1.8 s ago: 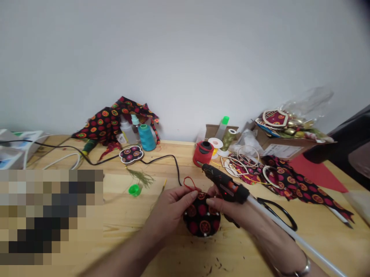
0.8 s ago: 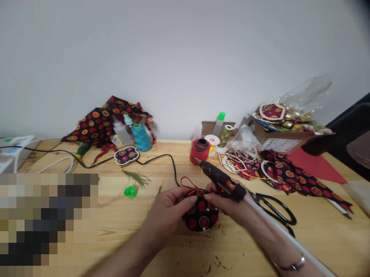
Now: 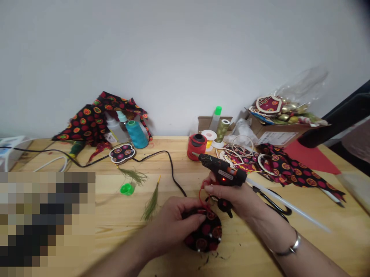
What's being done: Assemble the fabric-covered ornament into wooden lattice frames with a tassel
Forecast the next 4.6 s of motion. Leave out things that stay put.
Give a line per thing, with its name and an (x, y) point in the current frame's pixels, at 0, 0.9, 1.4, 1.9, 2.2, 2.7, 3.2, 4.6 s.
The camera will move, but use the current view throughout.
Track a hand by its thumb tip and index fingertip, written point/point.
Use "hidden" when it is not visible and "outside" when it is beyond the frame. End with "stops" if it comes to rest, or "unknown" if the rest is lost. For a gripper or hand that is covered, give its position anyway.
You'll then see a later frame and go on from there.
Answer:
round patterned fabric ornament with red loop: (203, 230) (198, 215) (197, 212) (190, 203) (185, 197) stops
black hot glue gun: (223, 170) (229, 166) (229, 165) (232, 179) (231, 187) (229, 189) stops
left hand: (209, 217)/(217, 216) (200, 199)/(201, 179) (198, 198)/(201, 190) (189, 189)/(192, 181) (186, 184)/(188, 176) (186, 187)/(188, 178) (186, 186)/(189, 178) (189, 187)/(191, 179)
right hand: (206, 189)/(212, 185) (212, 176)/(214, 177) (212, 176)/(214, 178) (216, 183)/(224, 187) (216, 199)/(230, 202) (214, 200)/(228, 203) (215, 199)/(223, 203) (215, 200)/(228, 204)

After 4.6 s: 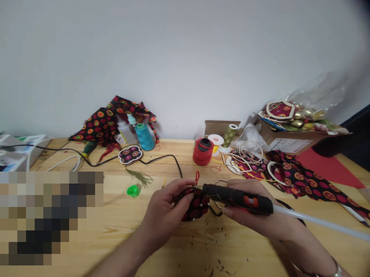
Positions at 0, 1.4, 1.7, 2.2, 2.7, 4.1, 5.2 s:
black hot glue gun: (237, 199) (242, 194) (240, 195) (239, 195) (241, 195) stops
right hand: (222, 209)/(236, 214) (228, 205)/(237, 209) (226, 208)/(238, 211) (226, 208)/(237, 210) (227, 209)/(240, 212) stops

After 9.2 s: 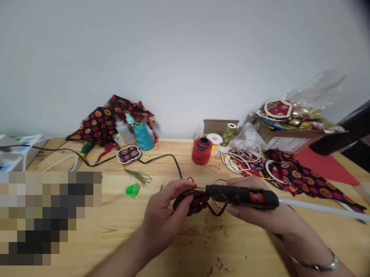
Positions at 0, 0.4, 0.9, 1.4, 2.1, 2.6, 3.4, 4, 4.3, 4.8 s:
round patterned fabric ornament with red loop: (193, 201) (190, 199) (188, 198) (157, 168) (157, 169) (165, 174) (190, 195) (195, 201) (201, 187) (232, 154)
black hot glue gun: (240, 195) (243, 194) (243, 193) (214, 199) (182, 229) (182, 211) stops
left hand: (191, 196)/(194, 187) (190, 195)/(191, 185) (188, 192)/(188, 183) (149, 159)/(144, 152) (149, 160)/(147, 154) (159, 165)/(157, 159) (186, 181)/(184, 173) (190, 186)/(189, 177) (172, 172)/(177, 169) (160, 172)/(158, 180)
right hand: (227, 209)/(244, 214) (229, 205)/(235, 210) (229, 202)/(239, 208) (216, 206)/(216, 201) (204, 232)/(195, 220) (198, 193)/(192, 180) (206, 188)/(202, 185) (205, 191)/(206, 198) (215, 178)/(214, 184) (245, 155)/(243, 157)

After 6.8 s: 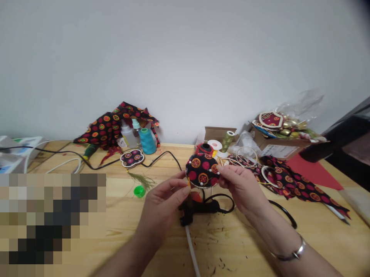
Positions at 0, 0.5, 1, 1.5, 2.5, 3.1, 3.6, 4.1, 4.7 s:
round patterned fabric ornament with red loop: (202, 170) (203, 184) (199, 182) (199, 183) (198, 182) (197, 183) (195, 179) (197, 182) (197, 183)
right hand: (218, 165)/(220, 179) (216, 171)/(214, 185) (215, 179)/(209, 179) (218, 177)/(215, 182) (210, 188)/(208, 181) (210, 186)/(208, 192) (216, 252)/(216, 254) (207, 193)/(201, 192) (209, 191)/(205, 199)

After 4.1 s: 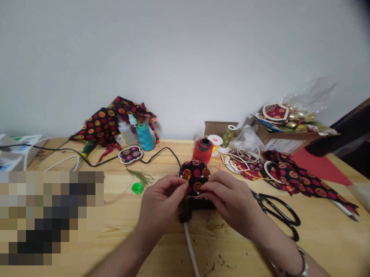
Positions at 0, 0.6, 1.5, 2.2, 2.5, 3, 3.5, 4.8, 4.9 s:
round patterned fabric ornament with red loop: (195, 179) (195, 180) (190, 174) (189, 173) (191, 173) (201, 182) (207, 184) (199, 175) (200, 173)
green tassel with yellow tip: (184, 204) (184, 205) (179, 199) (180, 198) (180, 197) (188, 204) (189, 207) (186, 204) (186, 203)
left hand: (188, 183)/(189, 185) (187, 184)/(189, 185) (184, 178)/(182, 179) (183, 177)/(180, 178) (185, 178)/(182, 179) (192, 188)/(192, 190) (195, 189)/(196, 195) (191, 186)/(190, 188) (190, 186)/(189, 188)
right hand: (205, 191)/(200, 189) (207, 188)/(204, 196) (188, 270)/(194, 270) outside (205, 238)/(198, 239) (205, 180)/(204, 184) (205, 181)/(205, 183) (208, 183)/(202, 176) (209, 181)/(203, 174)

